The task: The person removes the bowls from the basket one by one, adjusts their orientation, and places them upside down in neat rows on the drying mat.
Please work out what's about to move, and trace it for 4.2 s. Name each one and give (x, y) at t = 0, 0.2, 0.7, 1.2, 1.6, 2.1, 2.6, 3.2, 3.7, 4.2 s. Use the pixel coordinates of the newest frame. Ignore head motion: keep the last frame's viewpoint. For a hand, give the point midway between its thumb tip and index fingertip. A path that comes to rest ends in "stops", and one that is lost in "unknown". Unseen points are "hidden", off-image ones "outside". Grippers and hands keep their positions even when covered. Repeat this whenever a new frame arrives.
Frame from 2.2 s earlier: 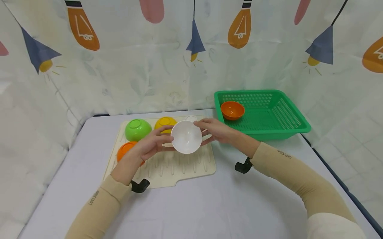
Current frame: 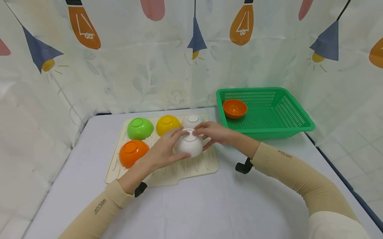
white plastic bowl: (189, 143) (187, 144) (180, 144) (172, 146) (170, 149) stops
left hand: (183, 146) (181, 147) (173, 146) (164, 149) (161, 152) (160, 152) (141, 139) (111, 136) (107, 143) (108, 144)
right hand: (187, 132) (186, 134) (179, 142) (170, 148) (168, 149) (175, 145) (201, 110) (236, 91) (239, 94) (237, 104)

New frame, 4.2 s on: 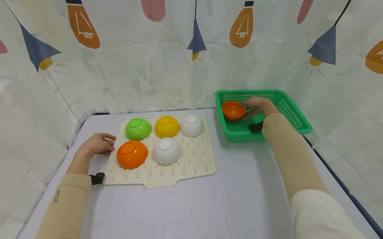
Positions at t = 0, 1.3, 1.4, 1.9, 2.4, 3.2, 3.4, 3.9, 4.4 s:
orange plastic bowl: (233, 111) (240, 105) (240, 103) (239, 96) (227, 99) (206, 116) (202, 119) (195, 126) (190, 130)
left hand: (105, 145) (106, 145) (106, 145) (106, 145) (106, 144) (105, 144) (107, 137) (148, 124) (170, 126)
right hand: (236, 105) (245, 101) (245, 99) (243, 91) (231, 93) (208, 109) (203, 112) (198, 118) (192, 124)

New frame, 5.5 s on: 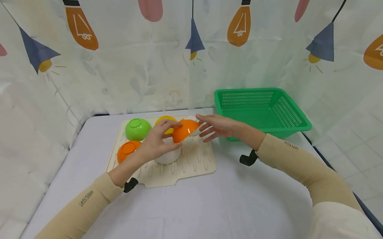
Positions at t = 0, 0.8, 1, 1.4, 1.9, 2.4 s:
orange plastic bowl: (185, 130) (189, 139) (189, 139) (190, 140) (189, 142) (189, 143)
left hand: (176, 136) (180, 149) stops
right hand: (190, 122) (189, 132) (189, 132) (191, 132) (189, 133) (187, 142)

